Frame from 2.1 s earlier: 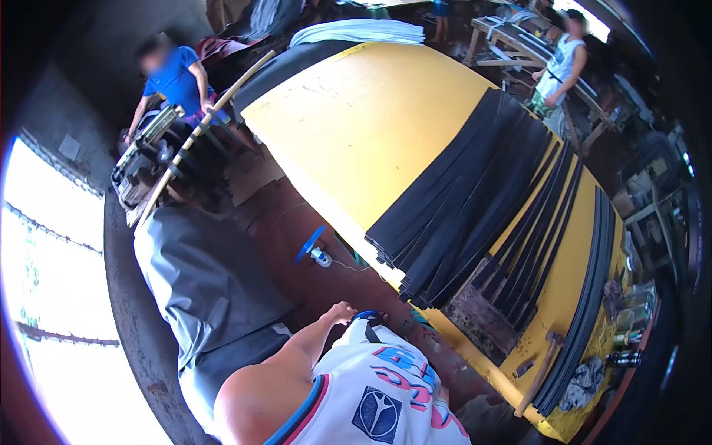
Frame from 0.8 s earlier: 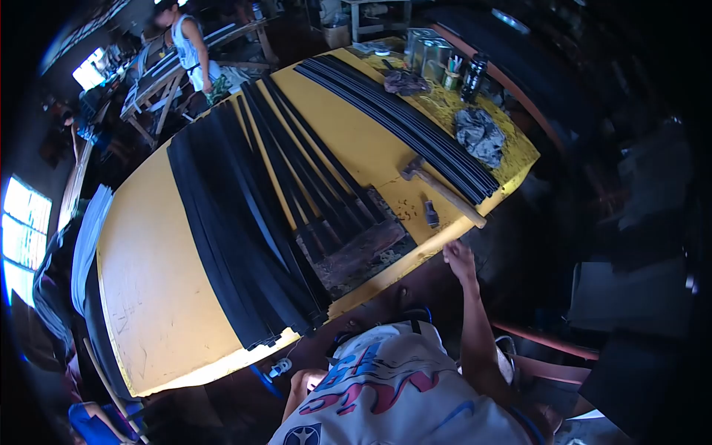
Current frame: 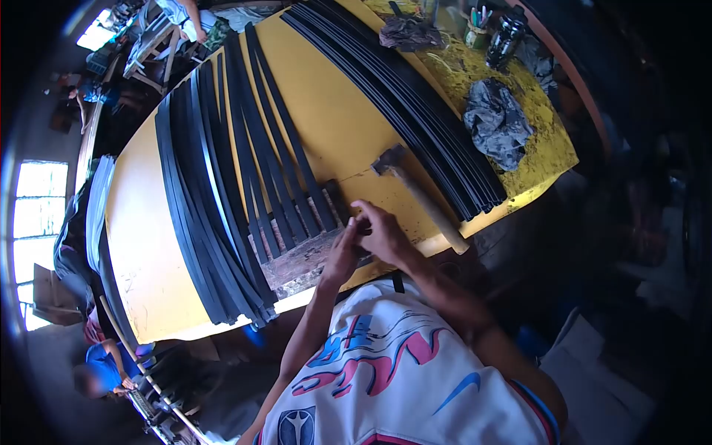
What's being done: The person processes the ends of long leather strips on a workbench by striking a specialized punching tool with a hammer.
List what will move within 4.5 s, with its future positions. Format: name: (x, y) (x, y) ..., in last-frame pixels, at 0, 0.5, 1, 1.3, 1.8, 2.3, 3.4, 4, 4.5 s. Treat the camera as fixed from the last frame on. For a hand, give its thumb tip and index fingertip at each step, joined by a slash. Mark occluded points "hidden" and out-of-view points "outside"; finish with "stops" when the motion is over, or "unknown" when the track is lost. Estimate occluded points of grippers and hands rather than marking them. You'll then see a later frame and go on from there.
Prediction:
wooden-handled hammer: (418, 197) (418, 197) (407, 183) (397, 250) (312, 290) (318, 288) (177, 362) (308, 288) (319, 286)
small metal strap-end punch: (363, 226) (302, 272) (274, 291) (244, 286) (255, 250) (260, 250) (264, 259) (274, 246) (271, 244)
left hand: (349, 222)/(369, 219) (282, 262)/(292, 259) (255, 289)/(264, 278) (231, 282)/(238, 274) (254, 261)/(257, 256) (257, 261)/(261, 254) (256, 275)/(255, 259) (265, 263)/(269, 254) (267, 256)/(271, 249)
right hand: (353, 235)/(357, 204) (413, 251)/(417, 246) (401, 190)/(416, 179) (379, 253)/(397, 259) (297, 299)/(318, 298) (300, 296)/(321, 298) (165, 345)/(172, 333) (298, 304)/(315, 298) (308, 300)/(327, 295)

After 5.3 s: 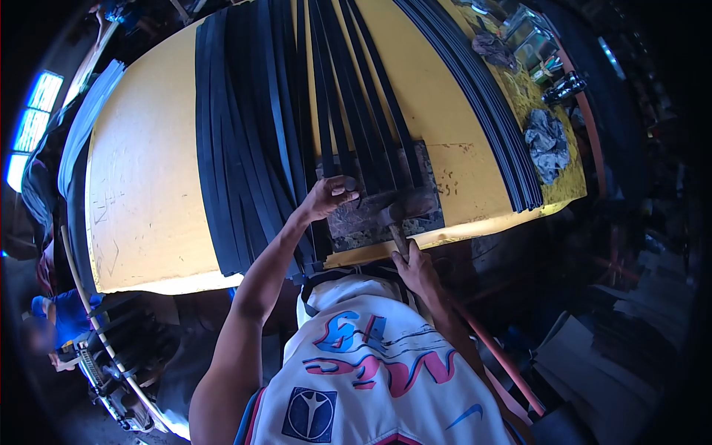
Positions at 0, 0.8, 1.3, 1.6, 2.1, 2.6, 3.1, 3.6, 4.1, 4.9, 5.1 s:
wooden-handled hammer: (400, 241) (438, 244) (417, 233) (421, 234) (421, 235) (424, 218) (404, 231) (427, 229) (428, 231) (428, 232) (445, 203)
small metal strap-end punch: (349, 186) (351, 197) (372, 184) (369, 178) (368, 177) (370, 185) (371, 190) (383, 172) (383, 171) (386, 175) (390, 183)
left hand: (357, 196)/(359, 188) (356, 207)/(355, 188) (380, 193)/(378, 190) (377, 187)/(376, 181) (378, 186)/(376, 182) (377, 194)/(376, 183) (372, 201)/(377, 186) (392, 179)/(389, 175) (392, 180)/(390, 175) (394, 184)/(393, 177) (394, 190)/(393, 177)
right hand: (394, 253)/(408, 252) (384, 246)/(394, 234) (410, 244)/(422, 245) (415, 243)/(427, 245) (415, 243)/(427, 245) (418, 230)/(429, 233) (398, 241)/(410, 234) (423, 238)/(433, 238) (423, 239)/(434, 235) (422, 239)/(435, 233) (440, 218)/(448, 216)

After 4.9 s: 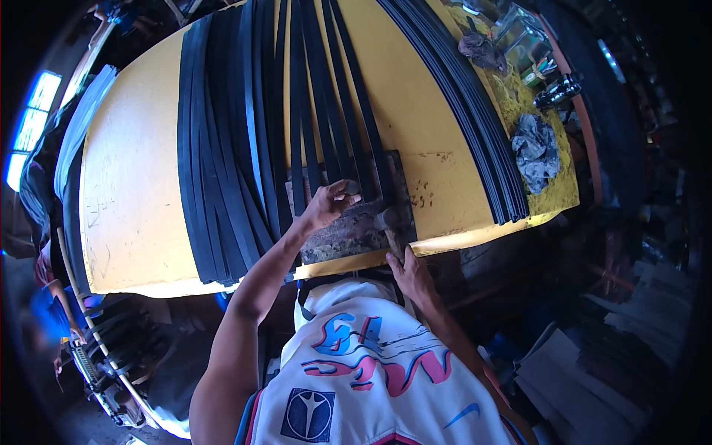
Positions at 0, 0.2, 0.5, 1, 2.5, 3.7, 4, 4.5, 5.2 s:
wooden-handled hammer: (396, 247) (402, 224) (391, 225) (405, 240) (414, 244) (416, 242) (554, 255) (446, 225) (466, 195)
small metal strap-end punch: (352, 189) (355, 198) (353, 198) (366, 185) (377, 198) (389, 186) (392, 196) (400, 209) (428, 211)
left hand: (359, 199)/(359, 191) (358, 206)/(358, 191) (352, 209)/(355, 194) (375, 192)/(372, 187) (382, 209)/(382, 197) (395, 195)/(395, 186) (394, 204)/(395, 187) (407, 210)/(405, 201) (444, 220)/(448, 208)
right hand: (387, 255)/(405, 248) (392, 241)/(407, 236) (378, 247)/(388, 241) (399, 250)/(412, 251) (402, 252)/(413, 255) (411, 251)/(422, 255) (503, 242)/(496, 234) (437, 230)/(446, 234) (419, 162)/(424, 155)

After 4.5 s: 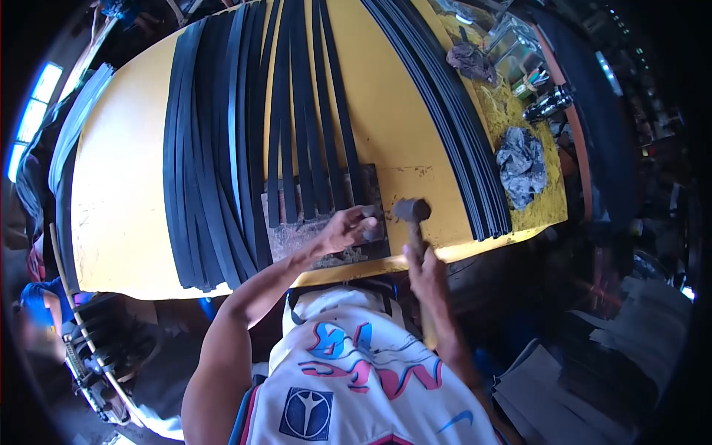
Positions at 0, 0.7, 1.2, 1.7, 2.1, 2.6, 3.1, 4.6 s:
wooden-handled hammer: (417, 243) (444, 213) stops
small metal strap-end punch: (370, 225) (402, 228) (419, 229) stops
bunch of black leather strips: (306, 111) (306, 111) (299, 96) (301, 91) (302, 89) (303, 77) (347, 109) (428, 105)
left hand: (377, 227)/(377, 217) (419, 237)/(423, 224) (281, 178)/(266, 164) (301, 160)/(296, 156) (302, 152)/(304, 153) (305, 135)/(315, 143) (331, 82)/(354, 77) (417, 46)/(397, 38)
right hand: (406, 248)/(417, 252) (393, 177)/(399, 170) (331, 170)/(350, 149) (312, 167)/(330, 161) (309, 160)/(318, 155) (304, 152)/(324, 148) (383, 188)/(396, 174) (501, 269)/(499, 266)

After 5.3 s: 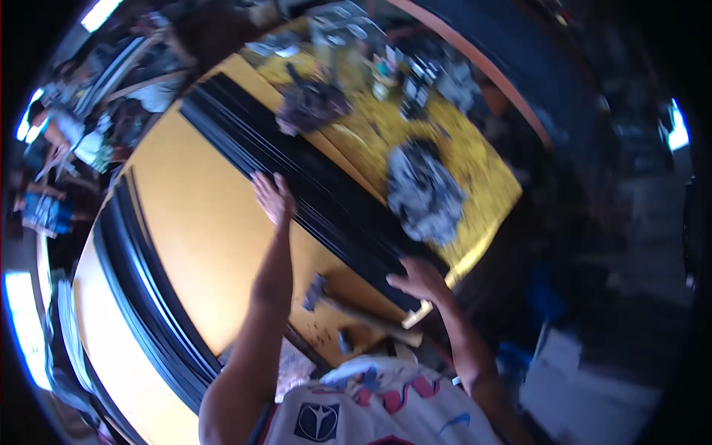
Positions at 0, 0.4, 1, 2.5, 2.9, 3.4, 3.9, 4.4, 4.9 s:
bunch of black leather strips: (298, 214) (314, 226) (305, 219) hidden hidden hidden hidden hidden hidden
bunch of black leather strips: hidden hidden hidden (181, 328) (171, 340) (171, 349) stops
left hand: (279, 175)/(257, 173) (297, 184)/(270, 183) (322, 205)/(292, 203) (208, 407)/(201, 404) (212, 395)/(205, 389) (192, 384)/(204, 374) (203, 380)/(214, 373) (206, 380)/(209, 375) (207, 381)/(211, 369)
right hand: (390, 280)/(402, 265) (435, 307)/(445, 297) (427, 282)/(432, 280) (200, 358)/(209, 340) (198, 362)/(204, 344) (188, 371)/(196, 344) (214, 379)/(217, 369) (201, 378)/(210, 362) (197, 373)/(201, 355)

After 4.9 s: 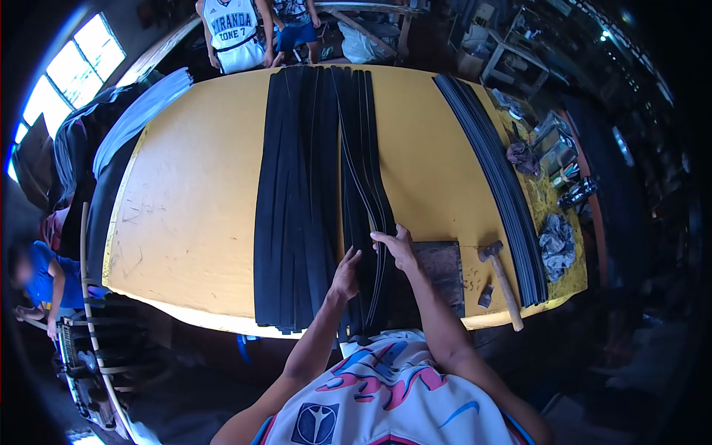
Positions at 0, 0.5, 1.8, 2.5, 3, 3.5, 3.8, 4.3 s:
bunch of black leather strips: (369, 195) (366, 200) (425, 216) (435, 195) (441, 183) (425, 200) (425, 212) (428, 210)
left hand: (356, 250)/(366, 245) (366, 250)/(373, 243) (371, 172)/(409, 161) unknown
right hand: (374, 232)/(385, 223) (363, 242)/(379, 238) (489, 381)/(504, 347) unknown

